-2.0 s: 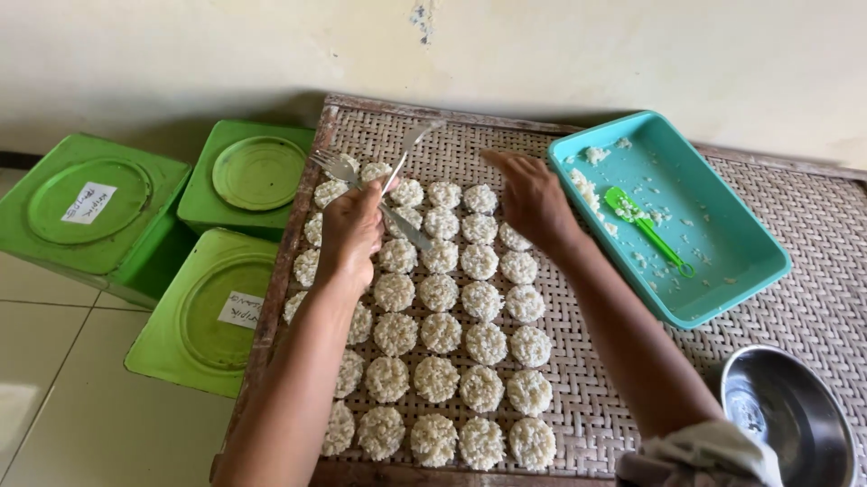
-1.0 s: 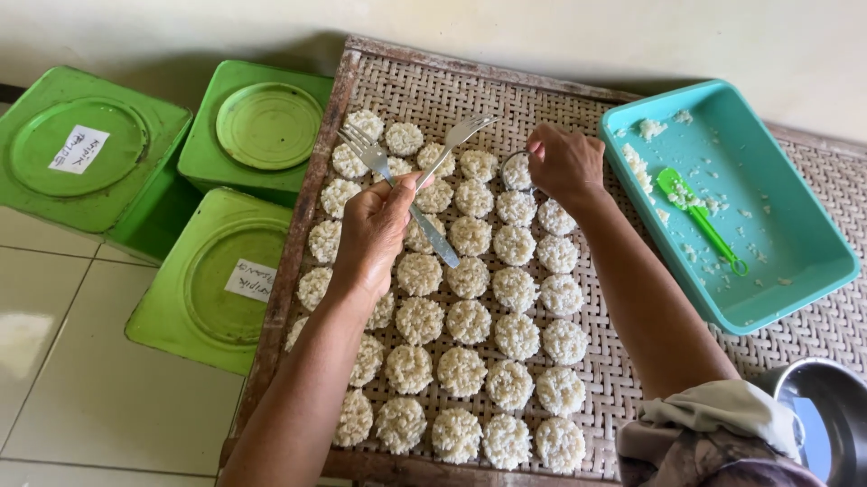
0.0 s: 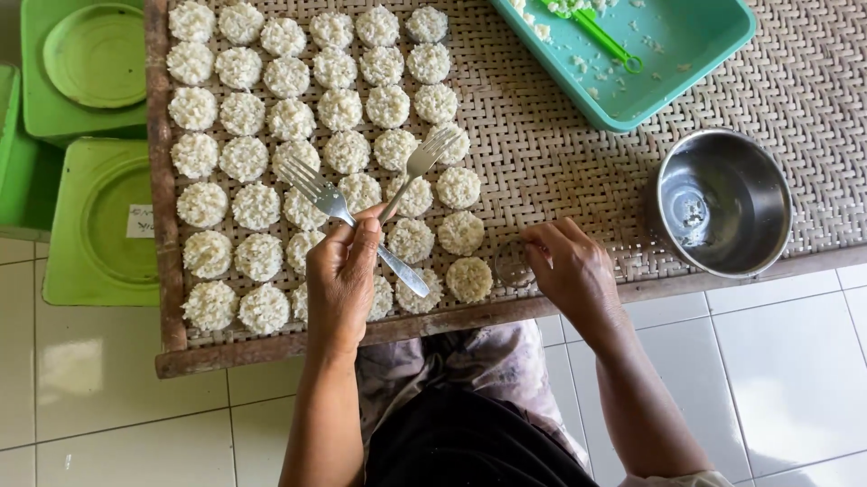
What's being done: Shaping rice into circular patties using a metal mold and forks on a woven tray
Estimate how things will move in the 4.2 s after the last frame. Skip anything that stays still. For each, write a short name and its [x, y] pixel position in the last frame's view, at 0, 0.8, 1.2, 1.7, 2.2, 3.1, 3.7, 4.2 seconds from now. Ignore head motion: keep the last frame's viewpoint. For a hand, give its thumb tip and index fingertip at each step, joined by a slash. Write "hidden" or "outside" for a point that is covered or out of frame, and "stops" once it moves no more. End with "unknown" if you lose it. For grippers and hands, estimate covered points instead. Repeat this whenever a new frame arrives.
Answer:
large metal fork: [356, 227] [360, 227] [343, 221] [312, 207] [315, 216] [374, 228] [405, 237] [433, 247]
small metal fork: [401, 192] [406, 193] [378, 188] [347, 173] [348, 185] [415, 196] [440, 206] [470, 216]
metal ring mold: [427, 26] [427, 26] [427, 26] [422, 33] [432, 18] [500, 216] [491, 221] [491, 221]
left hand: [371, 228]/[386, 213] [379, 225]/[394, 213] [353, 218]/[368, 207] [324, 203]/[341, 193] [327, 213]/[344, 203] [392, 225]/[407, 212] [420, 229]/[432, 218] [452, 245]/[459, 233]
right hand: [531, 245]/[529, 238] [537, 254]/[530, 245] [470, 52]/[466, 36] [413, 47]/outside [424, 36]/outside [499, 238]/[485, 188] [536, 289]/[522, 254] [538, 299]/[534, 261]

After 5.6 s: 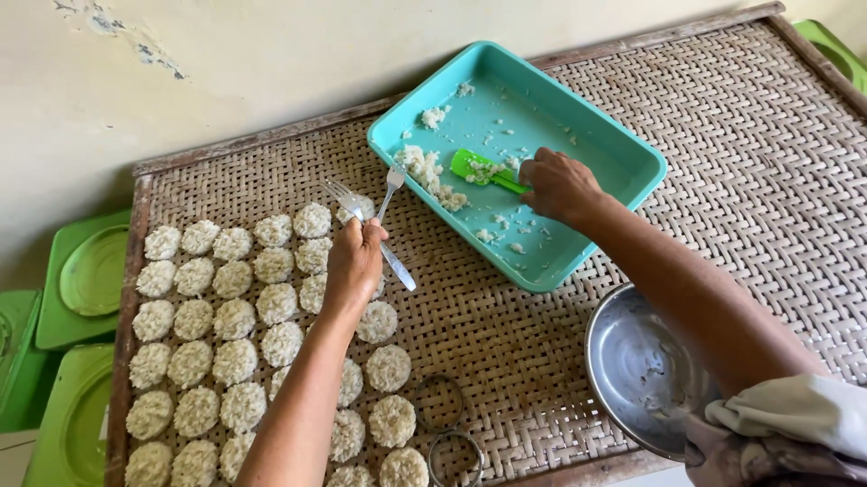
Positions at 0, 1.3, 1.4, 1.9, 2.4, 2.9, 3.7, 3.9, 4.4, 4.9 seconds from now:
large metal fork: [373, 237] [392, 204] [389, 203] [390, 201] [394, 199] [394, 204] outside outside outside outside
small metal fork: [383, 207] [403, 178] [399, 175] [396, 168] [396, 166] [397, 172] [340, 460] outside outside outside
green plastic spatula: [504, 179] [536, 103] [524, 103] [502, 137] [468, 145] [477, 170] [528, 396] [519, 465] outside [488, 484]
clump of sticky rice: [423, 165] [423, 165] [423, 165] [423, 165] [423, 165] [424, 170] [476, 408] [475, 477] [467, 482] [476, 463]
left hand: [369, 221]/[383, 240] [392, 193]/[404, 207] [389, 191]/[400, 205] [388, 189]/[401, 196] [388, 186]/[405, 195] [387, 186]/[408, 202] outside outside outside outside
right hand: [520, 200]/[526, 181] [566, 102]/[548, 96] [558, 97]/[537, 92] [521, 124]/[514, 125] [489, 139]/[465, 137] [489, 167]/[469, 163] [558, 378]/[532, 367] [551, 446]/[520, 440] [541, 486]/[493, 469] [537, 480]/[494, 459]

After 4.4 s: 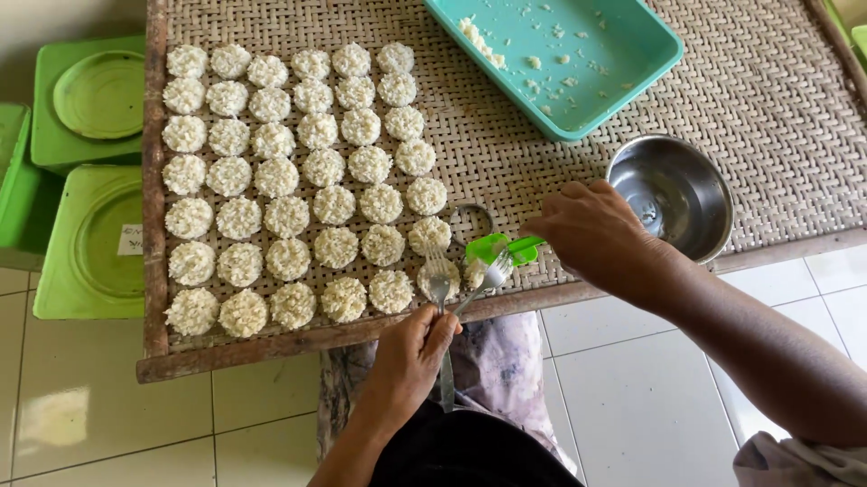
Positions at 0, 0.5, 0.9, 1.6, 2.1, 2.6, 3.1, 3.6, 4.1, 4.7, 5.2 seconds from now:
large metal fork: [442, 325] [434, 321] [424, 330] [420, 327] [398, 208] [434, 31] [437, 31] [461, 13] [448, 61] [409, 250] [413, 260]
small metal fork: [467, 300] [462, 297] [451, 304] [448, 301] [425, 185] [447, 11] [451, 7] outside [472, 30] [445, 225] [445, 236]
green plastic spatula: [526, 245] [525, 238] [540, 226] [544, 244] [605, 59] [550, 56] [526, 24] [579, 16] [597, 40] [529, 191] [521, 196]
clump of sticky rice: [481, 43] [481, 43] [481, 43] [481, 43] [481, 43] [494, 28] [482, 2] outside [557, 9] [478, 205] [472, 211]
left hand: [455, 322]/[455, 335] [445, 319]/[435, 338] [436, 323]/[431, 339] [432, 320]/[416, 341] [409, 199]/[414, 218] [436, 14]/[431, 37] [440, 11]/[435, 35] outside/[476, 12] [458, 45]/[462, 71] [422, 244]/[427, 263] [429, 247]/[425, 276]
right hand: [566, 240]/[528, 230] [565, 233]/[530, 223] [591, 222]/[548, 205] [593, 239]/[550, 223] [636, 50]/[619, 61] [566, 50]/[552, 58] [543, 26]/[526, 25] [604, 29]/[585, 18] [628, 53]/[607, 40] [546, 178]/[533, 188] [552, 182]/[526, 186]

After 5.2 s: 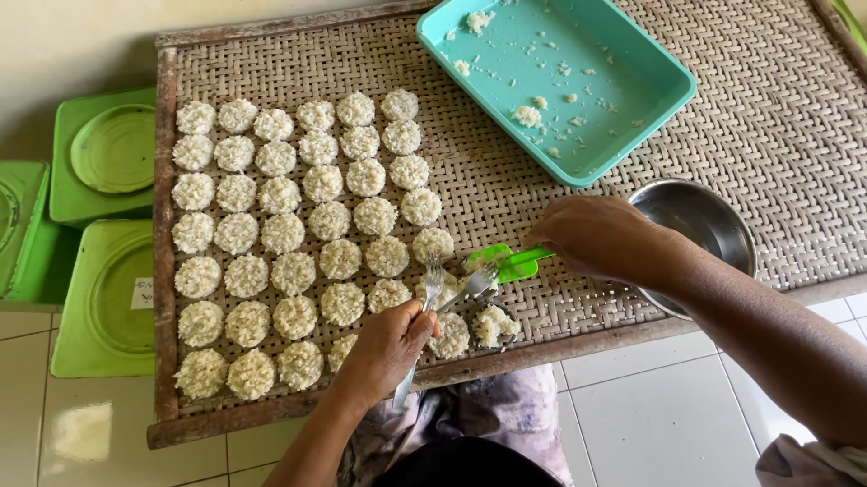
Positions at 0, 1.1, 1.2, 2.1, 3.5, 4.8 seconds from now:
large metal fork: [419, 330] [423, 310] [426, 303] [552, 262] [537, 274] [532, 272]
small metal fork: [451, 303] [429, 264] [433, 263] [447, 285] [423, 291] [410, 313]
green plastic spatula: [528, 257] [594, 132] stops
left hand: [435, 317]/[431, 345] [425, 306]/[433, 315] [431, 301]/[436, 311] [431, 318]/[442, 309] [412, 311]/[409, 293] [396, 335]/[396, 313]
right hand: [560, 243]/[534, 246] [542, 234]/[531, 213] [481, 366]/[454, 339] [559, 323]/[555, 307] [568, 287]/[566, 280] [563, 283]/[555, 276]

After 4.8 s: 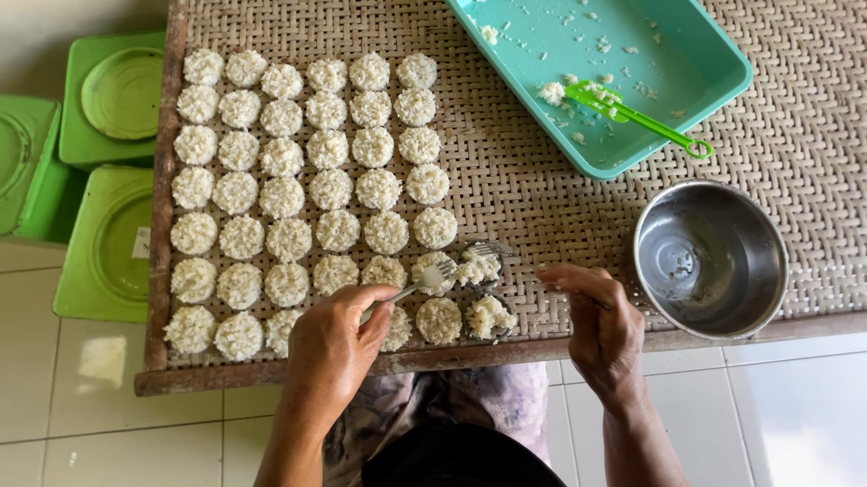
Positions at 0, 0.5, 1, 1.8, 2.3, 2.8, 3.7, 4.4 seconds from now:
large metal fork: [535, 268] [517, 269] [526, 277] [539, 283] [529, 286] [526, 296] [530, 282] [508, 282]
small metal fork: [402, 294] [408, 305] [413, 282] [424, 284] [428, 289] [392, 283] [406, 287] [405, 288]
left hand: [386, 314]/[388, 292] [397, 318]/[396, 298] [397, 299]/[400, 278] [406, 296]/[416, 285] [407, 303]/[411, 284] [378, 302]/[380, 281] [394, 302]/[396, 281] [392, 307]/[394, 285]
right hand: [567, 284]/[559, 276] [542, 279]/[541, 270] [564, 294]/[562, 287] [575, 289]/[563, 289] [562, 303]/[556, 293] [551, 304]/[547, 294] [565, 295]/[563, 287] [540, 290]/[536, 284]

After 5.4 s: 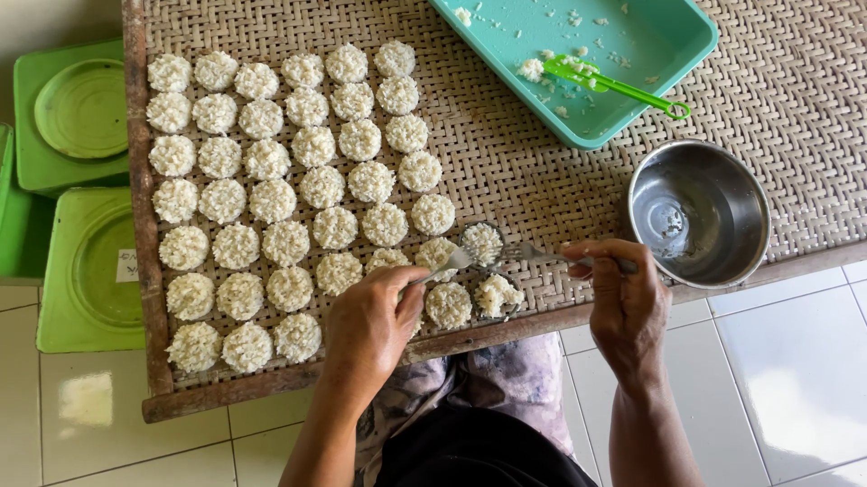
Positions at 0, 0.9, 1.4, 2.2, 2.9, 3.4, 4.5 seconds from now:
large metal fork: [565, 257] [598, 301] [577, 312] [561, 308] [604, 297] [468, 277] [435, 275]
small metal fork: [428, 276] [431, 314] [430, 321] [433, 325] [421, 323] [512, 262] [470, 257]
left hand: [418, 292]/[418, 273] [419, 334]/[421, 315] [414, 341]/[416, 318] [416, 344]/[420, 322] [406, 345]/[409, 325] [480, 291]/[504, 289] [452, 281]/[462, 273]
right hand: [599, 254]/[592, 248] [639, 310]/[635, 300] [614, 325]/[610, 316] [597, 321]/[594, 311] [656, 312]/[653, 299] [499, 359]/[487, 356] unknown

